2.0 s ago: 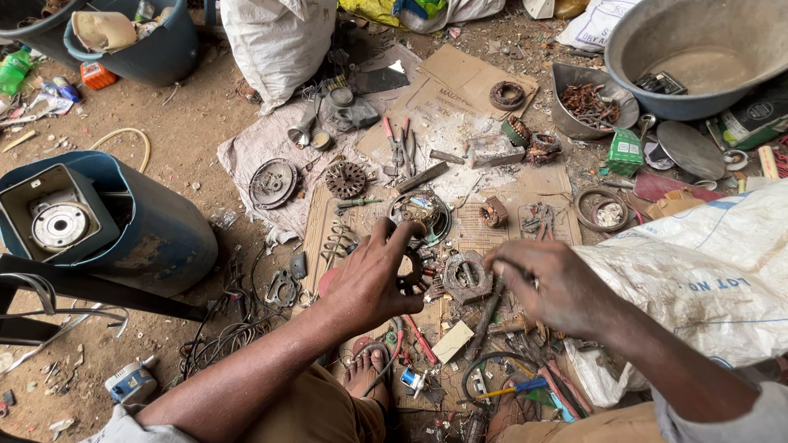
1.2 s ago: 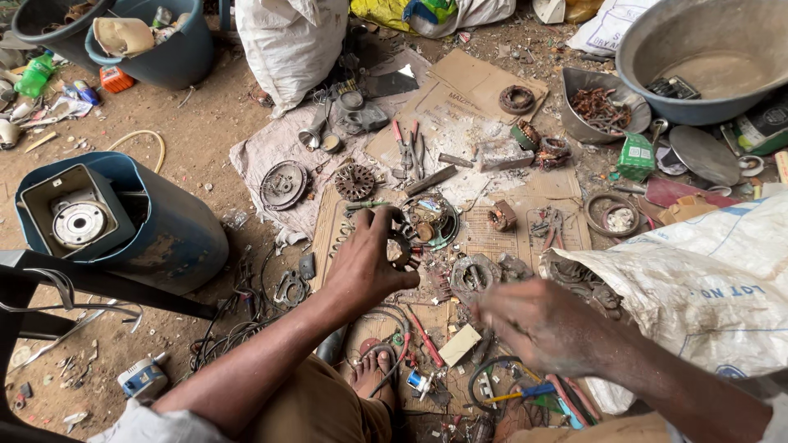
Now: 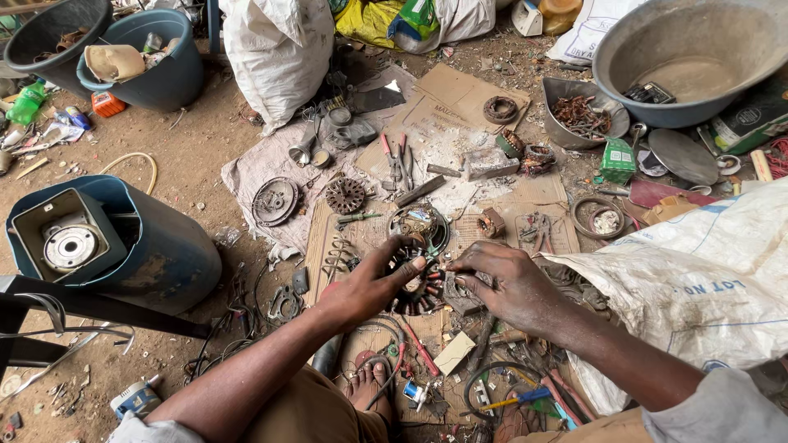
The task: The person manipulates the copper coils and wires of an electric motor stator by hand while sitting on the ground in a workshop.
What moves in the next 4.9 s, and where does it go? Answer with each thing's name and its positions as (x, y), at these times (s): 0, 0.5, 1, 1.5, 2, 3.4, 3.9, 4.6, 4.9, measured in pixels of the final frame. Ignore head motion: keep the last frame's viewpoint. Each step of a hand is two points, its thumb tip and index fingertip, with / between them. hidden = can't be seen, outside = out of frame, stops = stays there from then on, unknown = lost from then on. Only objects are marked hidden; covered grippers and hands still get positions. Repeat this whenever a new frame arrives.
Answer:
toothed motor stator with copper coils: (415, 282) (403, 270) (404, 287) (396, 294) (386, 287) (379, 284) (399, 301) (396, 298) (400, 313)
left hand: (420, 266)/(404, 243) (405, 236)/(410, 247) (413, 258)/(410, 264) (420, 276)/(405, 276) (405, 270)/(394, 268) (407, 266)/(393, 264) (426, 290)/(409, 286) (421, 277)/(411, 279) (421, 301)/(413, 297)
right hand: (462, 285)/(454, 270) (452, 283)/(444, 276) (464, 287)/(458, 281) (476, 284)/(466, 286) (486, 279)/(484, 278) (494, 297)/(482, 302) (455, 314)/(448, 297) (473, 284)/(437, 280) (475, 285)/(446, 284)

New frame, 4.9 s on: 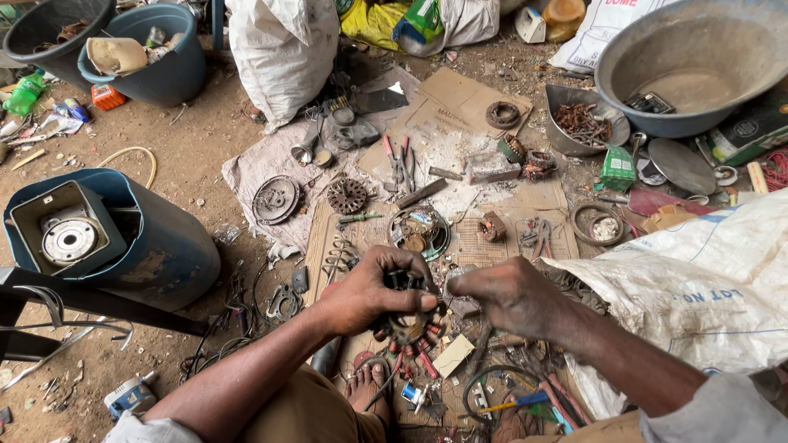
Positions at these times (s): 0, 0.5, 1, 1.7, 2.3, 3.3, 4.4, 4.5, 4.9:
toothed motor stator with copper coils: (408, 315) (398, 290) (388, 279) (401, 297) (398, 290) (403, 311) (404, 296) (401, 290) (407, 307)
left hand: (430, 304)/(421, 300) (422, 276)/(406, 273) (412, 271)/(399, 265) (426, 280)/(410, 282) (423, 272)/(409, 273) (430, 309)/(412, 299) (430, 278)/(413, 279) (418, 268)/(406, 271) (436, 300)/(418, 292)
right hand: (480, 290)/(452, 289) (492, 294)/(470, 290) (511, 328)/(484, 334) (452, 307)/(438, 302) (462, 328)/(452, 328) (493, 283)/(490, 284) (460, 319)/(450, 321) (462, 341)/(457, 344) (492, 275)/(481, 266)

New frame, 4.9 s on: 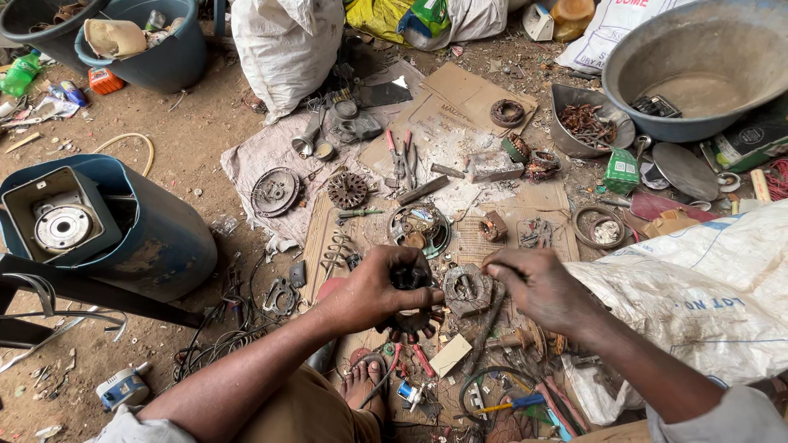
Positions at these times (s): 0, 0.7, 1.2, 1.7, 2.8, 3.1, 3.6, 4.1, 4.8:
toothed motor stator with copper coils: (410, 306) (405, 309) (409, 290) (408, 293) (410, 302) (410, 298) (410, 295) (411, 305) (409, 302)
left hand: (440, 300)/(421, 292) (434, 301)/(418, 296) (433, 266)/(421, 267) (441, 275)/(419, 272) (442, 291)/(421, 286) (436, 275)/(427, 276) (434, 276)/(420, 277) (442, 292)/(421, 289) (439, 288)/(420, 289)
right hand: (497, 275)/(486, 265) (500, 260)/(494, 260) (453, 319)/(443, 313) (455, 323)/(446, 325) (487, 300)/(481, 254) (470, 312)/(448, 306) (466, 326)/(454, 326) (485, 289)/(471, 286) (494, 304)/(476, 283)

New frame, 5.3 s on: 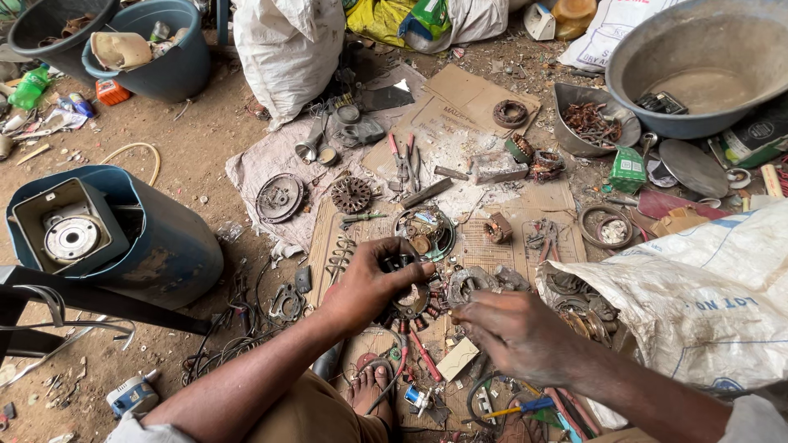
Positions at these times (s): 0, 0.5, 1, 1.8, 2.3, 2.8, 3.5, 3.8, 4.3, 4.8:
toothed motor stator with copper coils: (408, 293) (403, 287) (409, 292) (406, 298) (412, 309) (405, 307) (410, 303) (390, 278) (387, 276) (404, 280)
left hand: (432, 272)/(416, 276) (423, 271)/(413, 272) (428, 272)/(418, 272) (432, 275)/(420, 275) (441, 289)/(422, 289) (438, 294)/(417, 295) (432, 284)/(416, 282) (413, 255)/(400, 259) (403, 253)/(396, 256) (423, 257)/(415, 259)
right hand: (471, 331)/(457, 323) (486, 346)/(472, 343) (479, 364)/(476, 375) (452, 332)/(440, 293) (477, 303)/(460, 308) (496, 284)/(483, 282) (489, 307)/(484, 309) (513, 358)/(507, 369) (525, 309)/(515, 305) (471, 316)/(459, 268)

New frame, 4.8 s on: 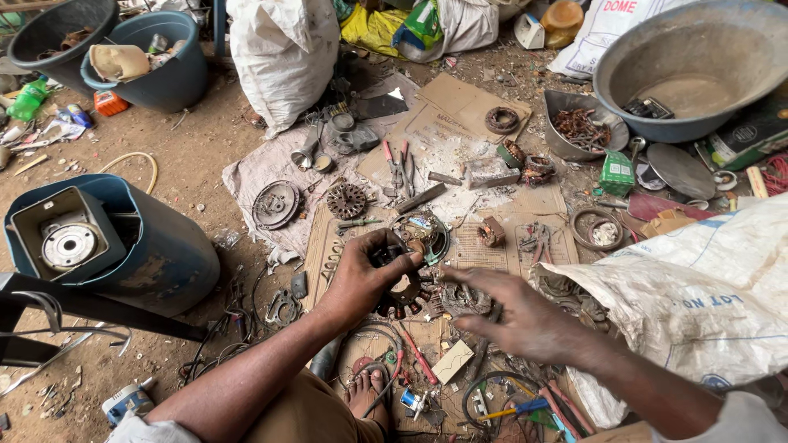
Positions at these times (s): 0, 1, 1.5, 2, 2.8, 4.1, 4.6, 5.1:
toothed motor stator with copper coils: (398, 282) (405, 304) (390, 274) (379, 269) (399, 275) (435, 306) (418, 312) (434, 328)
left hand: (415, 260)/(409, 262) (431, 287)/(417, 288) (401, 244)/(394, 250) (399, 246)/(387, 248) (404, 239)/(395, 243) (439, 323)/(456, 287) (430, 327)/(443, 292) (436, 356)/(463, 314)
right hand: (462, 316)/(451, 271) (479, 312)/(470, 310) (471, 345)/(460, 350) (500, 335)/(492, 327) (452, 292)/(444, 289) (481, 287)/(473, 302) (468, 333)/(479, 343) (490, 280)/(497, 293)

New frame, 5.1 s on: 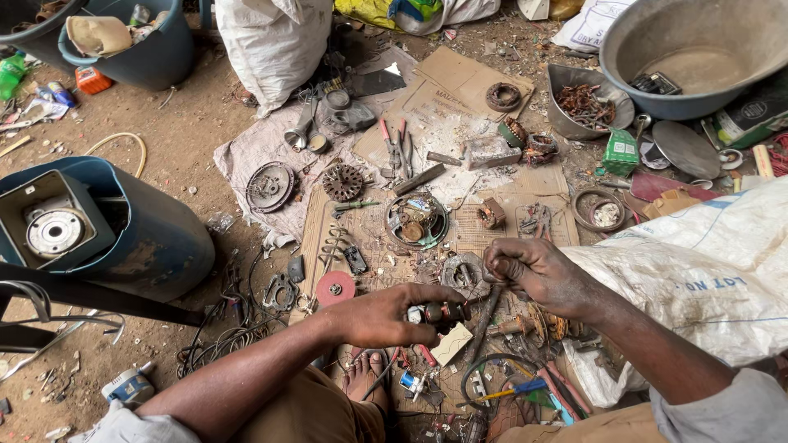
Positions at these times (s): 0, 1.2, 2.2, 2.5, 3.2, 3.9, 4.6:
toothed motor stator with copper coils: (433, 315) (431, 307) (414, 282) (409, 298) (402, 266) (435, 284) (430, 307)
left hand: (436, 345)/(464, 300) (411, 317)/(448, 278) (415, 299)/(426, 263) (407, 310)/(407, 297) (407, 291)/(404, 245) (432, 299)/(447, 246) (419, 325)/(442, 286)
right hand: (492, 265)/(499, 278) (476, 261)/(476, 257) (466, 319)/(461, 312) (479, 311)/(477, 308) (515, 298)/(488, 257) (470, 276)/(468, 271) (492, 260)/(489, 256)

